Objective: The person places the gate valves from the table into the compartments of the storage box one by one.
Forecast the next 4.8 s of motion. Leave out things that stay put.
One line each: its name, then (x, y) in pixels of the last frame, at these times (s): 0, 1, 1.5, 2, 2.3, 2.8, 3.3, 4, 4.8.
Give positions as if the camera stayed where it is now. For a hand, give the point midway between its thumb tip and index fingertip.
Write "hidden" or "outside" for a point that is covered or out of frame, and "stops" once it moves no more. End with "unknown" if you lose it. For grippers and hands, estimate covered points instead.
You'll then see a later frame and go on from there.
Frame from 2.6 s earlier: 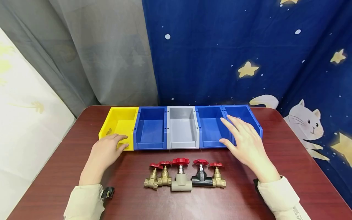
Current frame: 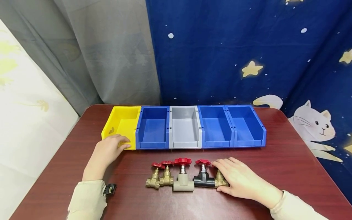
brass gate valve with red handwheel: (219, 176) (228, 170) (238, 161) (248, 150) (250, 144) (251, 133) (247, 127) (243, 127) (240, 129)
right hand: (212, 176) (221, 170) (229, 159) (240, 149) (243, 143) (243, 134) (241, 128) (237, 127) (235, 127)

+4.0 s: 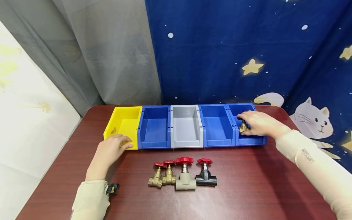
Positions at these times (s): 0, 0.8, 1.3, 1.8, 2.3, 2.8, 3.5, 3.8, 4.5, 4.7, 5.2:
right hand: (238, 125) (236, 126) (236, 126) (236, 127) (237, 123) (242, 121) (242, 130) (239, 135) (227, 146) (225, 149) (217, 157)

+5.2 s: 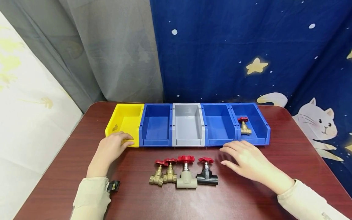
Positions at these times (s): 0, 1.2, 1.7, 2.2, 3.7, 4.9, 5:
black gate valve with red handwheel: (207, 173) (207, 173) (207, 173) (206, 172) (209, 168) (222, 150) (222, 146)
right hand: (219, 157) (200, 168) (197, 170) (197, 174) (201, 168) (214, 149) (215, 146)

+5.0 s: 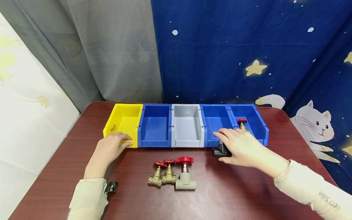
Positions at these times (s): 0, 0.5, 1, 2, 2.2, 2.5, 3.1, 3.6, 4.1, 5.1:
black gate valve with red handwheel: (222, 147) (222, 137) (221, 131) (216, 127) stops
right hand: (214, 147) (215, 137) (214, 131) (209, 127) (209, 128) (208, 127) (208, 129) (207, 129) (207, 129) (208, 126)

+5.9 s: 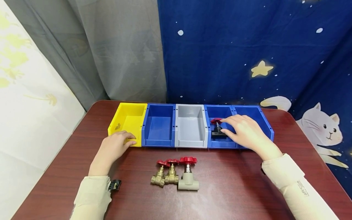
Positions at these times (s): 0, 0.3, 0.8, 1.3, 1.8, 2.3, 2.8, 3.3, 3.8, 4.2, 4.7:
left hand: (131, 142) (131, 142) (131, 142) (131, 142) (131, 142) (130, 140) (130, 138) (133, 138) (146, 142) (157, 148) (171, 157)
right hand: (219, 126) (222, 127) (232, 128) (246, 129) (248, 136) (246, 143) stops

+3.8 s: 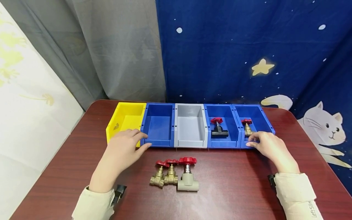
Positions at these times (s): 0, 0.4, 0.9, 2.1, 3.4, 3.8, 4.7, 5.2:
gray gate valve with red handwheel: (188, 175) (188, 175) (188, 175) (188, 175) (191, 177) (190, 177) (192, 171) (192, 160)
left hand: (145, 142) (156, 148) (170, 158) (193, 174) (193, 177) (193, 177) (194, 168) (195, 159)

